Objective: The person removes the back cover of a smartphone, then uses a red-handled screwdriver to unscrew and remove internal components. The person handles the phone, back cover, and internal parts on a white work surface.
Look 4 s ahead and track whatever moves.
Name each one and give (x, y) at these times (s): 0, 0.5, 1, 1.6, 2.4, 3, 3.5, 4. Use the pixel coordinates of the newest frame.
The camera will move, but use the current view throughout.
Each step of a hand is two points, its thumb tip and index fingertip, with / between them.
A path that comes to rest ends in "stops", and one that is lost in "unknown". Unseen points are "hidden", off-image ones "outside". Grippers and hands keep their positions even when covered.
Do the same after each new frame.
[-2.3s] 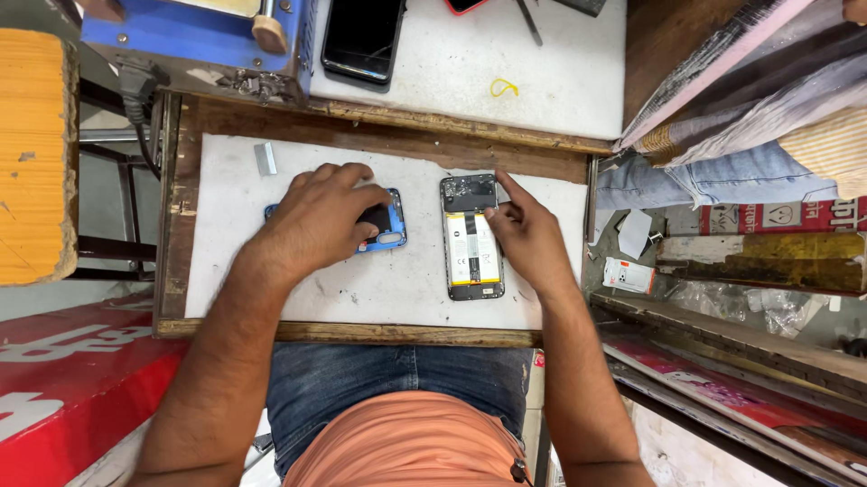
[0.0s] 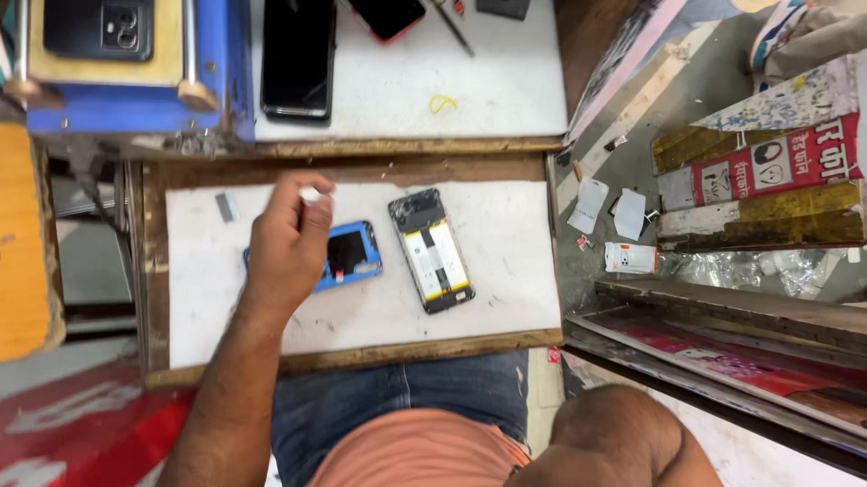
blue phone back cover: (332, 257) (326, 246) (299, 257) stops
red-handled screwdriver: (312, 198) hidden hidden hidden (379, 300) (376, 235) (397, 226) hidden
left hand: (325, 200)/(320, 186) (313, 287)/(258, 225) (433, 320)/(423, 269) (465, 313)/(459, 289) (391, 312)/(393, 284) (385, 213)/(369, 193) (405, 214)/(390, 205) (413, 223)/(398, 198)

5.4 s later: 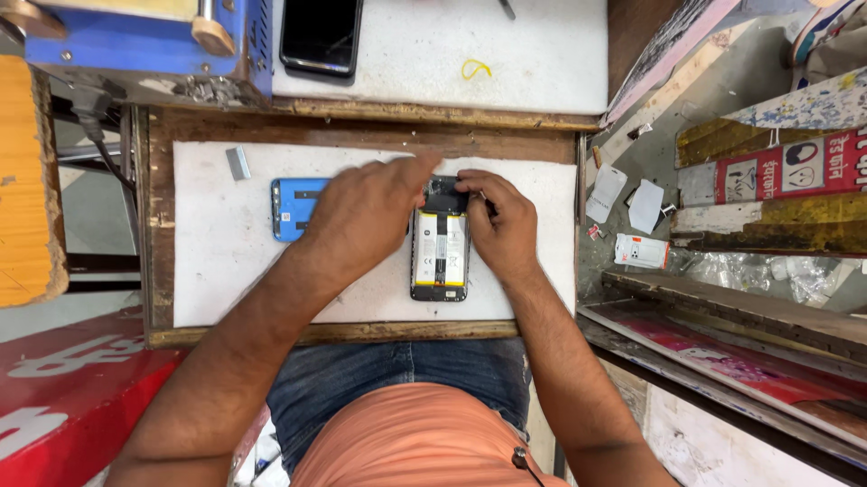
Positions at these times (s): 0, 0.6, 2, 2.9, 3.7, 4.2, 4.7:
red-handled screwdriver: hidden hidden (364, 181) (293, 166) (433, 186) hidden hidden
left hand: (426, 198)/(427, 166) (427, 205)/(439, 180) (379, 187)/(348, 126) (298, 163)/(293, 148) (449, 192)/(443, 148) (462, 212)/(476, 178) (469, 205)/(470, 179)

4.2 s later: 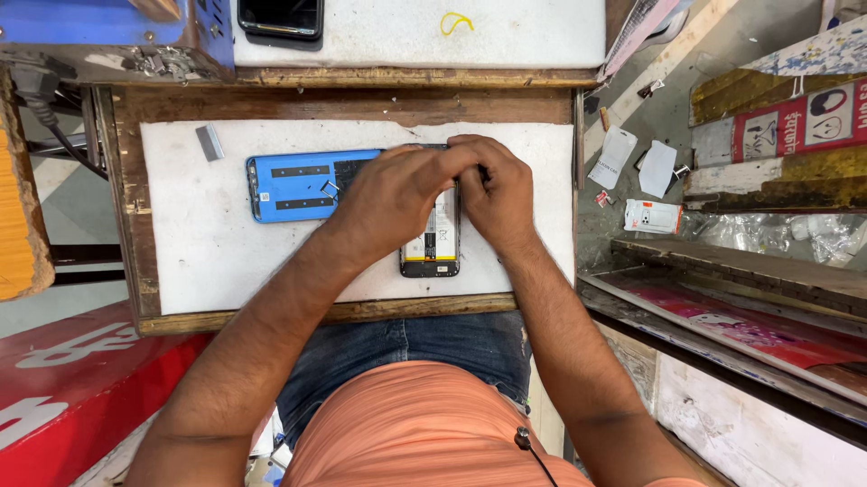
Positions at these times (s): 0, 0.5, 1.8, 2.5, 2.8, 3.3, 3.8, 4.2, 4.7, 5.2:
red-handled screwdriver: hidden hidden hidden hidden hidden (430, 164) (275, 144) (278, 138) (329, 155) (402, 164)
left hand: (453, 185)/(465, 147) (461, 176)/(460, 149) (456, 168)/(451, 123) (444, 175)/(455, 137) (451, 172)/(440, 143) (432, 178)/(439, 114) (285, 147)/(283, 132) (283, 139)/(288, 132) (342, 153)/(319, 134) (417, 172)/(405, 134)
right hand: (469, 165)/(454, 148) (462, 167)/(455, 149) (469, 163)/(468, 129) (468, 164)/(466, 136) (466, 166)/(462, 140) stops

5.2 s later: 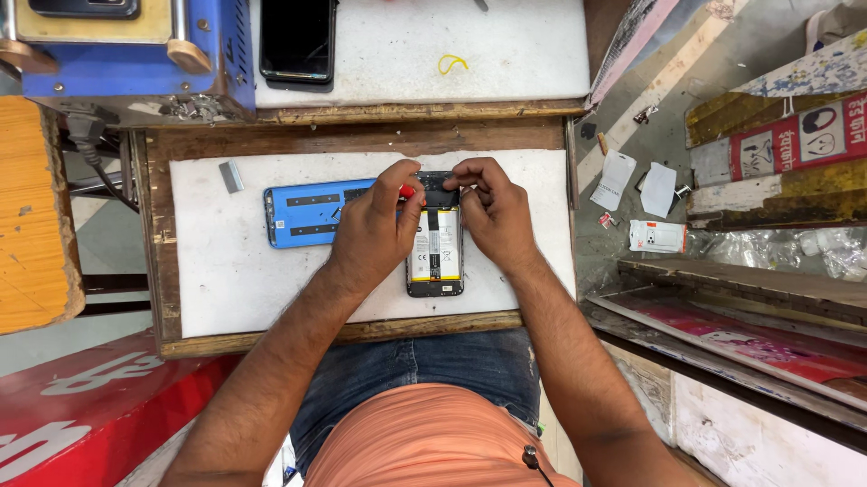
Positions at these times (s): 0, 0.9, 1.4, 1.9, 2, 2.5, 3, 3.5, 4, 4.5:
red-handled screwdriver: (408, 191) hidden hidden hidden hidden hidden hidden (297, 179) (311, 176) (446, 188)
left hand: (423, 198)/(410, 163) (433, 198)/(433, 179) (435, 200)/(444, 171) (433, 207)/(440, 175) (430, 199)/(432, 178) (443, 196)/(446, 177) (440, 205)/(445, 161) (311, 184)/(299, 159) (329, 179)/(318, 167) (462, 193)/(455, 151)
right hand: (470, 192)/(460, 172) (467, 193)/(453, 180) (469, 193)/(453, 184) (456, 203)/(443, 187) (456, 202)/(443, 190) (467, 202)/(451, 189) (464, 200)/(446, 184) (493, 188)/(470, 174) (509, 180)/(495, 166) (493, 183)/(476, 166)

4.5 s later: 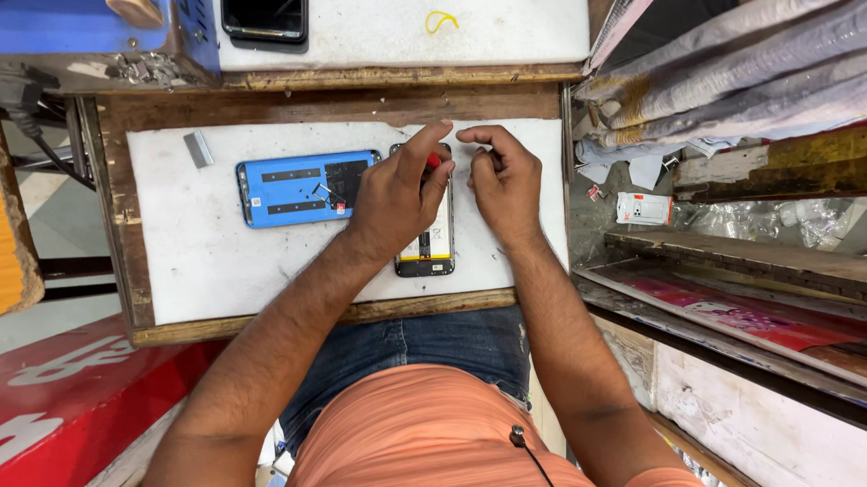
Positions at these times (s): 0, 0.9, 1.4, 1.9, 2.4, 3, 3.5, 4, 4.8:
opened smartphone with exposed battery: (428, 219) (429, 246) (429, 243) (428, 228) (428, 227) (429, 236) (429, 209) (427, 221) (425, 223)
red-handled screwdriver: (433, 161) hidden hidden hidden hidden hidden (285, 149) (324, 146) (373, 141)
left hand: (451, 167)/(443, 121) (468, 175)/(481, 166) (464, 171)/(485, 153) (457, 159)/(471, 142) (467, 163)/(464, 134) (460, 174)/(476, 140) (298, 148)/(287, 125) (343, 148)/(320, 130) (388, 149)/(370, 102)
right hand: (482, 156)/(465, 137) (473, 164)/(466, 137) (473, 162)/(464, 134) (472, 160)/(465, 128) (466, 163)/(464, 120) (470, 164)/(457, 132) (475, 165)/(454, 135) (469, 165)/(453, 147) (464, 167)/(447, 153)

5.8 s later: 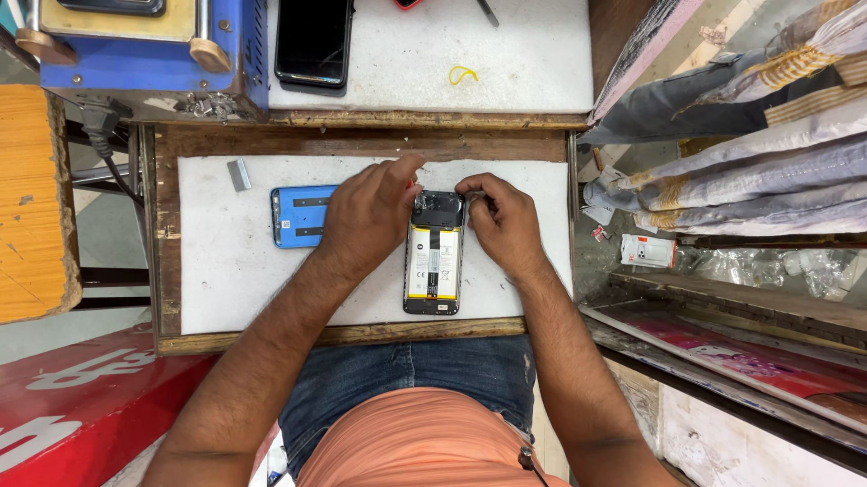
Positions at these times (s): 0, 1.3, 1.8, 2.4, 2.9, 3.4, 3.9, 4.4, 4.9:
red-handled screwdriver: (410, 183) (416, 177) (413, 176) (390, 176) (392, 174) (379, 173) (365, 171) (350, 169) (294, 168)
left hand: (419, 187)/(418, 152) (421, 188)/(421, 154) (422, 187)/(427, 143) (402, 186)/(388, 132) (407, 184)/(393, 135) (421, 191)/(426, 155) (422, 185)/(431, 146) (362, 176)/(319, 115) (304, 173)/(304, 175)

